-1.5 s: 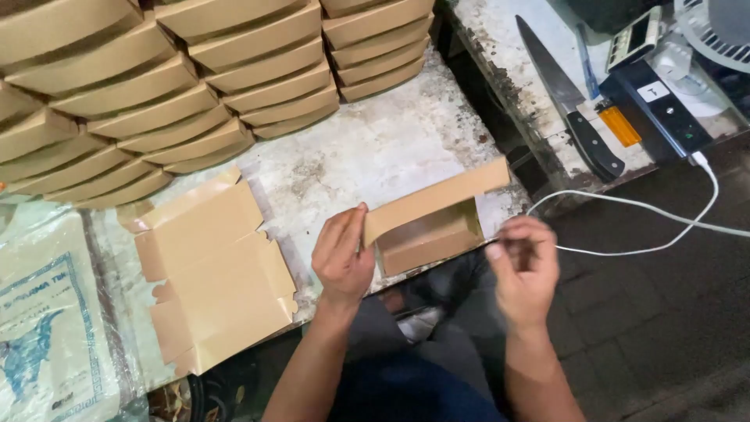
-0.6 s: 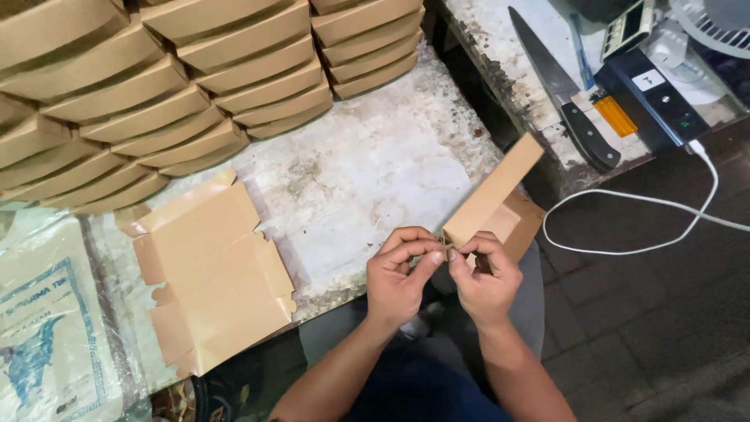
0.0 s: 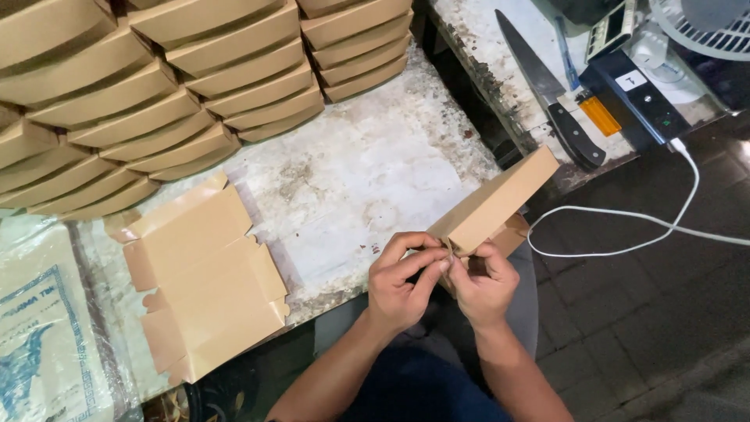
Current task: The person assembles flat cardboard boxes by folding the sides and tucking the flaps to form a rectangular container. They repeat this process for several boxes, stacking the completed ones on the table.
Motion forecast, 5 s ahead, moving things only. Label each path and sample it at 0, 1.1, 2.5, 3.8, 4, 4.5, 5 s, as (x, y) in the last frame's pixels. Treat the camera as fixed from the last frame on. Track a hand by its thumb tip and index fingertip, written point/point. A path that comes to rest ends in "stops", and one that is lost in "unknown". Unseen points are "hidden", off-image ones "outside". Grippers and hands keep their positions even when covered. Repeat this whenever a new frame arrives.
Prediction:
brown cardboard food box: (492, 216) (489, 216) (411, 200) (440, 206) (436, 203) (389, 186) outside
left hand: (448, 259)/(446, 250) (446, 256)/(452, 244) (346, 220)/(343, 209) (421, 250)/(412, 239) (432, 252)/(418, 239) (362, 235)/(338, 188) outside
right hand: (450, 257)/(460, 258) (468, 250)/(474, 248) (455, 258)/(480, 224) (432, 254)/(426, 244) (440, 262)/(446, 240) unknown

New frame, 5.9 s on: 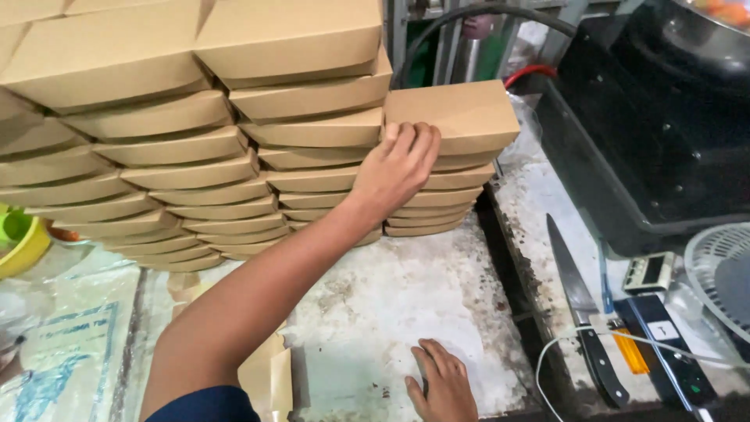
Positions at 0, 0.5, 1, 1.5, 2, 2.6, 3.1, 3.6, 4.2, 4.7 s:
brown cardboard box blank: (265, 375) (265, 375) (265, 375) (157, 403) (160, 418) (180, 410) outside outside (393, 349) (377, 344)
pile of flat cardboard blanks: hidden hidden hidden hidden hidden (196, 412) (213, 380) (202, 383) (238, 355) (246, 352)
left hand: (425, 144)/(427, 127) (295, 365)/(277, 337) outside/(270, 410) outside (257, 415)/outside (236, 407)/outside outside outside (323, 409)/(302, 385) (365, 390)/(358, 370)
right hand: (406, 374)/(410, 348) (403, 387)/(407, 360) (409, 378)/(411, 362) (413, 378)/(411, 366) (413, 381)/(409, 372) (310, 397)/(319, 362) (315, 395)/(322, 372) (403, 375)/(379, 364) (451, 379)/(460, 367) (441, 393)/(431, 376)

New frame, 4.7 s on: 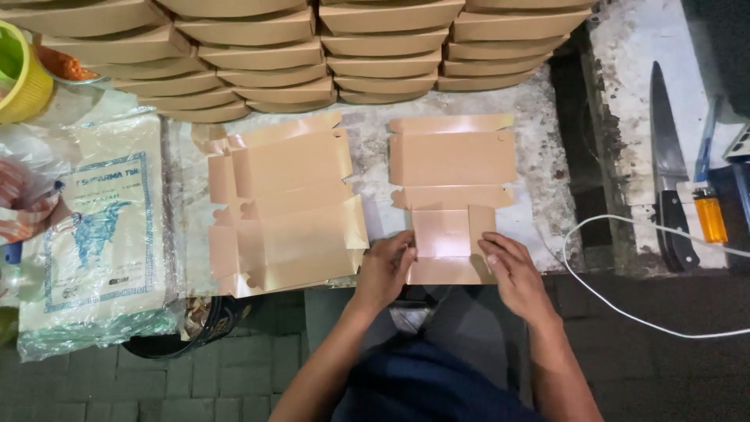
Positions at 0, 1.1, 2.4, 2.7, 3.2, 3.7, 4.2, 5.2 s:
brown cardboard box blank: (452, 197) (455, 195) (436, 185) (467, 206) (444, 232) (427, 243) (426, 247) (472, 222)
left hand: (415, 249)/(406, 231) (506, 246)/(489, 241) (461, 270)/(460, 271) (452, 279)/(457, 249) (453, 266)/(456, 260) (447, 272)/(448, 257) (444, 276)/(445, 255) (437, 271)/(437, 240)
right hand: (493, 256)/(482, 240) (502, 277)/(500, 253) (462, 277)/(486, 271) (478, 264)/(502, 248) (485, 260)/(483, 255) (475, 280)/(464, 263) (476, 285)/(458, 265) (511, 265)/(528, 229)

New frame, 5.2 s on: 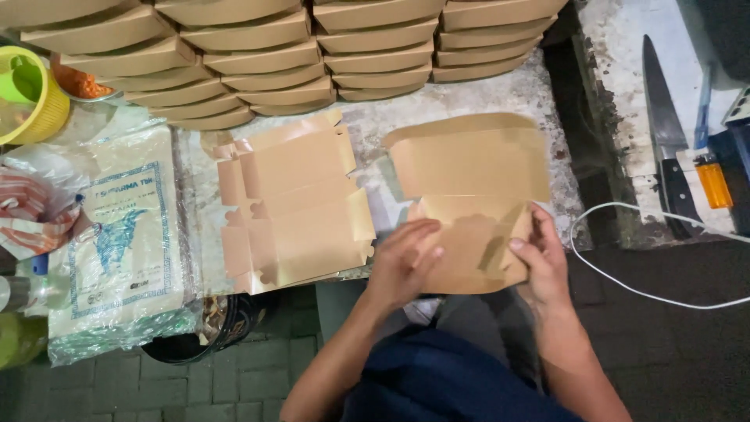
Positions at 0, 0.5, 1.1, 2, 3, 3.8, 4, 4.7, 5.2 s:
brown cardboard box blank: (471, 202) (465, 207) (479, 223) (480, 219) (489, 215) (497, 220) (496, 219) (471, 212) (425, 220)
left hand: (439, 249)/(437, 219) (415, 228)/(396, 193) (450, 246)/(455, 217) (446, 264)/(455, 247) (472, 280)/(469, 268) (441, 251)/(435, 256) (447, 254)/(441, 258) (456, 267)/(425, 199) (448, 257)/(418, 206)
right hand: (513, 242)/(527, 207) (514, 235)/(515, 208) (457, 254)/(453, 234) (475, 250)/(473, 239) (492, 221)/(492, 222) (470, 239)/(476, 228) (467, 238)/(476, 225) (449, 262)/(445, 247) (438, 289)/(426, 285)

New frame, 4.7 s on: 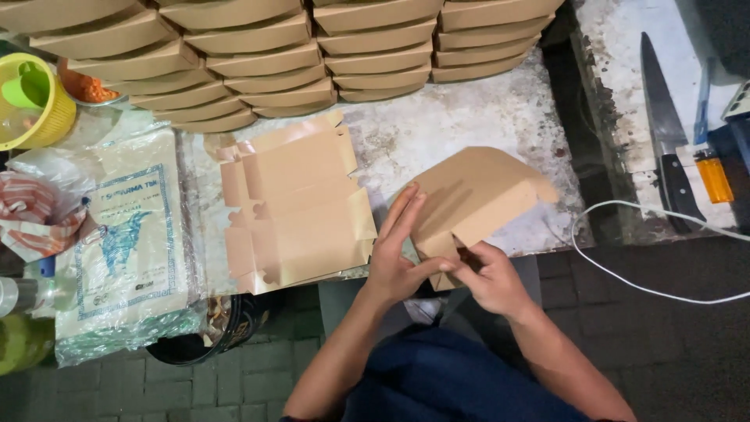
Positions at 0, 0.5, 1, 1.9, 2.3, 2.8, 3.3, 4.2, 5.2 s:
brown cardboard box blank: (471, 209) (426, 217) (416, 221) (465, 253) (459, 253) (468, 259) (484, 249) (492, 251) (437, 225)
left hand: (456, 263)/(425, 196) (449, 253)/(418, 203) (446, 257)/(422, 214) (458, 263)/(444, 220) (446, 258)/(445, 246) (447, 264)/(454, 261) (460, 260)/(441, 245) (470, 271)/(475, 257) (361, 225)/(355, 203)
right hand: (450, 259)/(445, 245) (439, 286)/(428, 282) (432, 280)/(426, 270) (452, 251)/(459, 244) (487, 244)/(464, 242) (481, 250)/(485, 249) (470, 259)/(478, 256) (472, 253)/(478, 248) (509, 220)/(536, 178)

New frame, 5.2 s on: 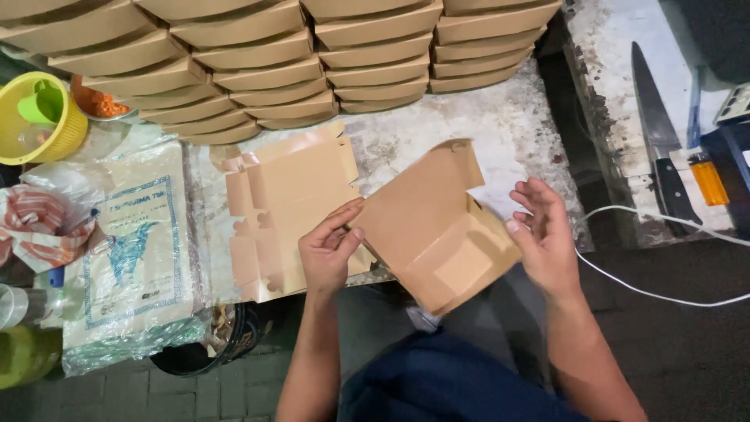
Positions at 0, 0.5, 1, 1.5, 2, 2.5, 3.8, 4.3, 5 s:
brown cardboard box blank: (436, 229) (428, 256) (425, 210) (417, 209) (412, 213) (407, 218) (419, 236) (423, 247) (411, 228)
left hand: (362, 230)/(356, 208) (363, 214)/(355, 195) (442, 220)/(432, 206) (450, 229)/(446, 225) (458, 236)/(456, 234) (456, 240)/(452, 238) (437, 243)/(440, 242) (442, 241)/(447, 233) (454, 256)/(451, 252)
right hand: (506, 223)/(532, 182) (494, 210)/(501, 202) (465, 236)/(471, 233) (468, 241)/(474, 236) (466, 246)/(471, 238) (462, 241)/(468, 238) (455, 250)/(458, 231) (442, 260)/(442, 238) (441, 262)/(444, 232)

